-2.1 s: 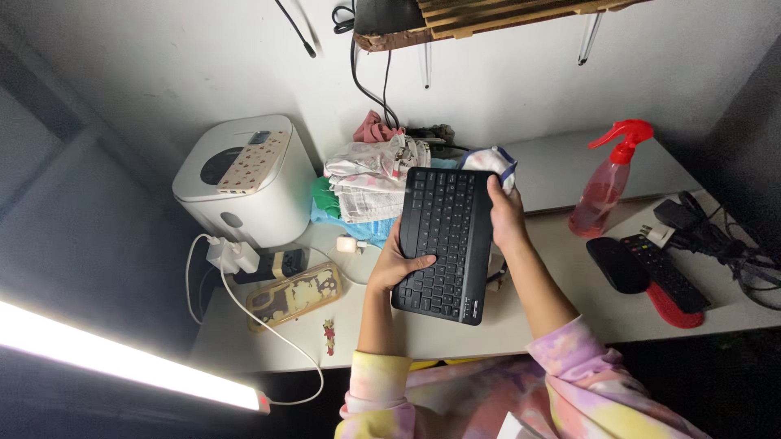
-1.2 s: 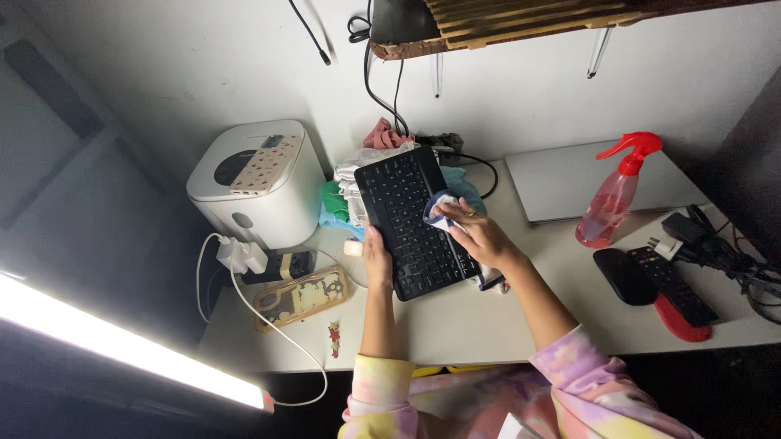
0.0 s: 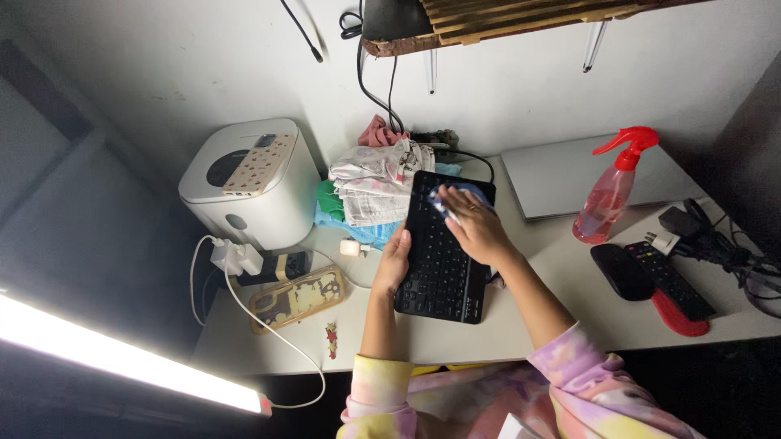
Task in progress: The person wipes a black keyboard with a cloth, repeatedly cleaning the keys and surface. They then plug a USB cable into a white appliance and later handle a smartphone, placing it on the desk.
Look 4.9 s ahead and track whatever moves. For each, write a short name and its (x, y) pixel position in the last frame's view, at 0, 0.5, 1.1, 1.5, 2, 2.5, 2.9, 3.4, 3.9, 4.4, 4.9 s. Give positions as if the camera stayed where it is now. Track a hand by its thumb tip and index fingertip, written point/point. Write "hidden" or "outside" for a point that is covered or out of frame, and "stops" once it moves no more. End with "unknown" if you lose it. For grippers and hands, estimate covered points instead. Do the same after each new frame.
black keyboard: (445, 246) (450, 251) (445, 242) (407, 220) (358, 210) (354, 209) (363, 207) (395, 213) (404, 212) (439, 231) (452, 251)
white cloth with blue trim: (476, 209) (475, 218) (474, 242) (468, 255) (462, 252) (462, 253) (465, 251) (482, 247) (469, 250) (498, 222) (505, 218)
left hand: (407, 232)/(414, 215) (409, 233)/(415, 218) (396, 228)/(409, 220) (363, 226)/(367, 213) (326, 241)/(320, 224) (324, 246)/(317, 228) (333, 242)/(325, 223) (359, 235)/(355, 214) (367, 234)/(363, 214) (395, 227)/(398, 210) (412, 234)/(420, 216)
right hand: (446, 218)/(439, 191) (432, 233)/(421, 208) (416, 251)/(402, 224) (398, 280)/(385, 250) (397, 272)/(380, 251) (395, 271)/(381, 244) (406, 258)/(394, 233) (427, 231)/(428, 201) (404, 258)/(391, 232) (455, 209)/(458, 179) (452, 213)/(453, 181)

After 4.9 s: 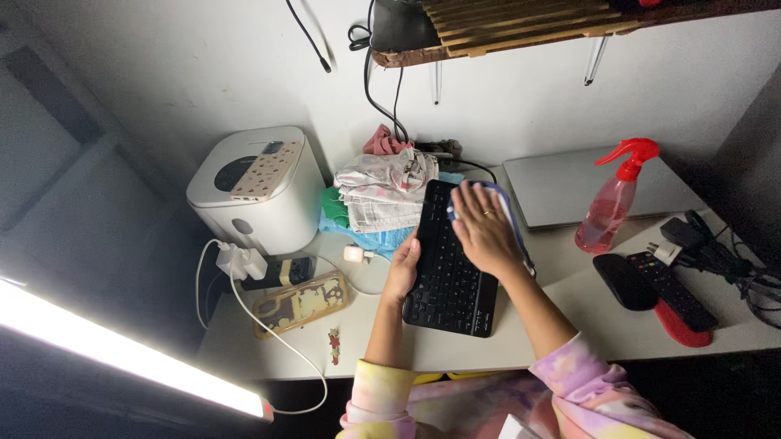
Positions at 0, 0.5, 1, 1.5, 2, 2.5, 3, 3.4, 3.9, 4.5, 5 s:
black keyboard: (455, 259) (459, 265) (454, 265) (480, 279) (449, 238) (418, 226) (424, 217) (404, 210) (363, 215) (357, 214) (355, 212)
white cloth with blue trim: (508, 226) (493, 231) (510, 230) (497, 195) (508, 262) (479, 270) (481, 270) (473, 266) stops
left hand: (416, 240)/(424, 223) (424, 245)/(428, 227) (421, 243)/(428, 226) (445, 250)/(454, 234) (407, 234)/(403, 217) (376, 232)/(367, 215) (386, 233)/(411, 226) (373, 236)/(394, 224) (345, 249)/(364, 227) (340, 251)/(357, 227) (340, 250)/(354, 227)
right hand: (455, 221)/(457, 189) (435, 235)/(427, 205) (513, 183)/(499, 194) (515, 208)/(491, 179) (473, 221)/(439, 226) (454, 229)/(446, 231) (468, 210)/(471, 221) (450, 223)/(462, 206) (424, 254)/(419, 230) (433, 259)/(407, 252) (416, 276)/(397, 262)

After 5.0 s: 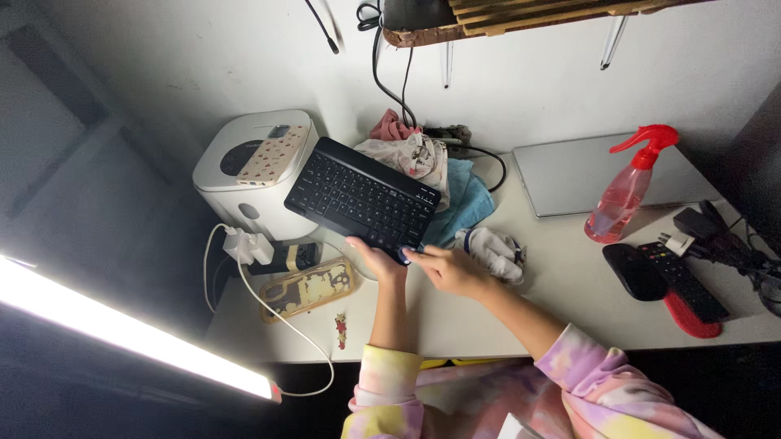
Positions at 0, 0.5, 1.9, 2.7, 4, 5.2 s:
black keyboard: (362, 200) (369, 196) (368, 203) (373, 202) (407, 199) (427, 203)
white cloth with blue trim: (486, 254) (485, 253) (457, 252) (456, 251) (474, 254) (478, 252)
left hand: (347, 239)/(361, 215) (353, 236)/(369, 215) (354, 237)/(368, 217) (360, 237)/(368, 218) (386, 228)/(397, 213) (399, 224)/(410, 214)
right hand: (424, 265)/(405, 251) (427, 265)/(408, 254) (451, 242)/(432, 221) (457, 231)/(445, 220) (454, 215)/(456, 198) (466, 212)/(470, 214)

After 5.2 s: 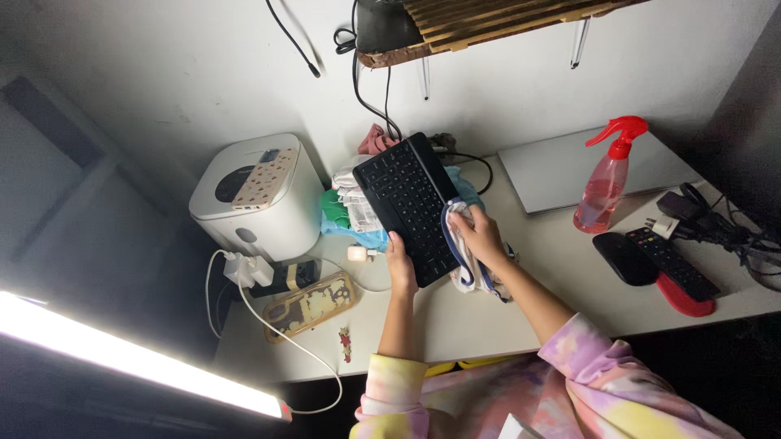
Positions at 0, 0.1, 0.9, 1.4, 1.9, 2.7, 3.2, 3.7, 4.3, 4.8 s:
black keyboard: (416, 210) (418, 211) (422, 210) (400, 212) (395, 212) (412, 213) (404, 212) (402, 212) (411, 213) (409, 213)
left hand: (390, 233)/(401, 221) (393, 232)/(404, 222) (394, 233)/(407, 221) (371, 240)/(385, 223) (367, 243)/(388, 227) (380, 239)/(397, 220) (375, 238)/(393, 220) (375, 238)/(389, 223) (383, 237)/(396, 222) (382, 237)/(396, 222)
right hand: (454, 215)/(459, 217) (462, 210)/(462, 219) (446, 225)/(453, 198) (423, 248)/(418, 221) (411, 273)/(397, 244) (426, 243)/(431, 211) (416, 264)/(420, 235) (442, 234)/(436, 229) (444, 224)/(444, 216) (435, 232)/(439, 204)

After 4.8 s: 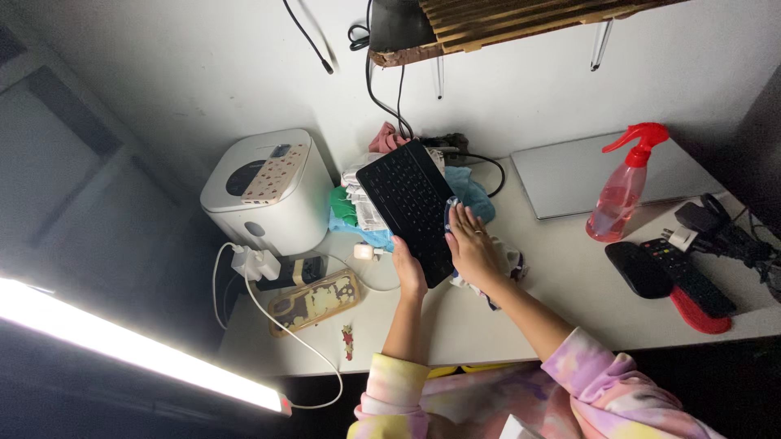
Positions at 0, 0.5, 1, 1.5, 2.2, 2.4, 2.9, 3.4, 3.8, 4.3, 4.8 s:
white cloth with blue trim: (484, 263) (482, 264) (483, 264) (488, 251) (477, 240) (475, 237) (475, 254) (466, 256) (483, 266) (478, 266) (475, 259)
left hand: (393, 236)/(408, 222) (398, 235)/(417, 223) (399, 235)/(414, 222) (396, 233)/(410, 223) (400, 230)/(425, 220) (400, 230)/(425, 220) (397, 231)/(418, 218) stops
right hand: (446, 233)/(452, 206) (459, 213)/(462, 185) (462, 208)/(460, 185) (457, 181)/(437, 168) (414, 165)/(392, 157) (402, 174)/(379, 169) (402, 201)/(380, 200) (390, 188)/(370, 184) (401, 203)/(381, 202) (405, 198)/(381, 194) (419, 172)/(399, 163)

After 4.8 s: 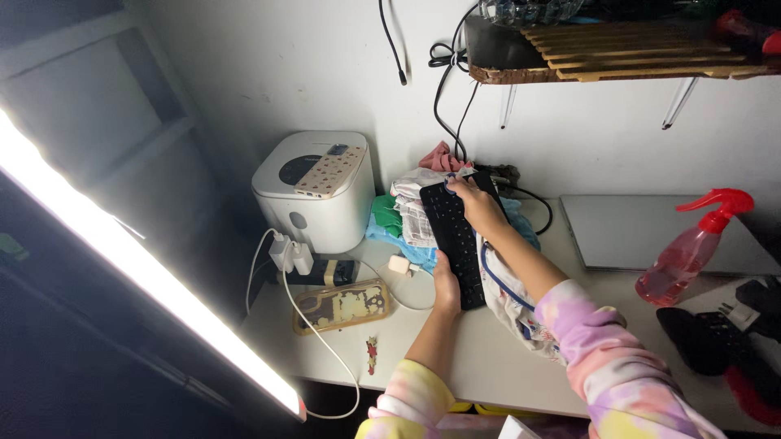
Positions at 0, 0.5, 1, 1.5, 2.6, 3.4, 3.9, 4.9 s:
black keyboard: (470, 240) (469, 240) (469, 243) (473, 244) (472, 245) (452, 235) (427, 231) (424, 227)
white cloth with blue trim: (510, 295) (516, 298) (503, 288) (503, 304) (509, 311) (510, 321) (503, 327) (512, 322)
left hand: (437, 251)/(455, 242) (437, 251)/(455, 244) (439, 252)/(451, 245) (437, 254)/(456, 245) (435, 256)/(455, 248) (421, 258)/(436, 245) (398, 260)/(419, 241) (396, 257)/(417, 240)
right hand: (468, 198)/(451, 186) (476, 207)/(458, 194) (492, 199)/(500, 188) (472, 235)/(483, 212) (491, 265)/(475, 242) (491, 269)/(473, 246) (465, 284)/(447, 267) (487, 267)/(468, 253)

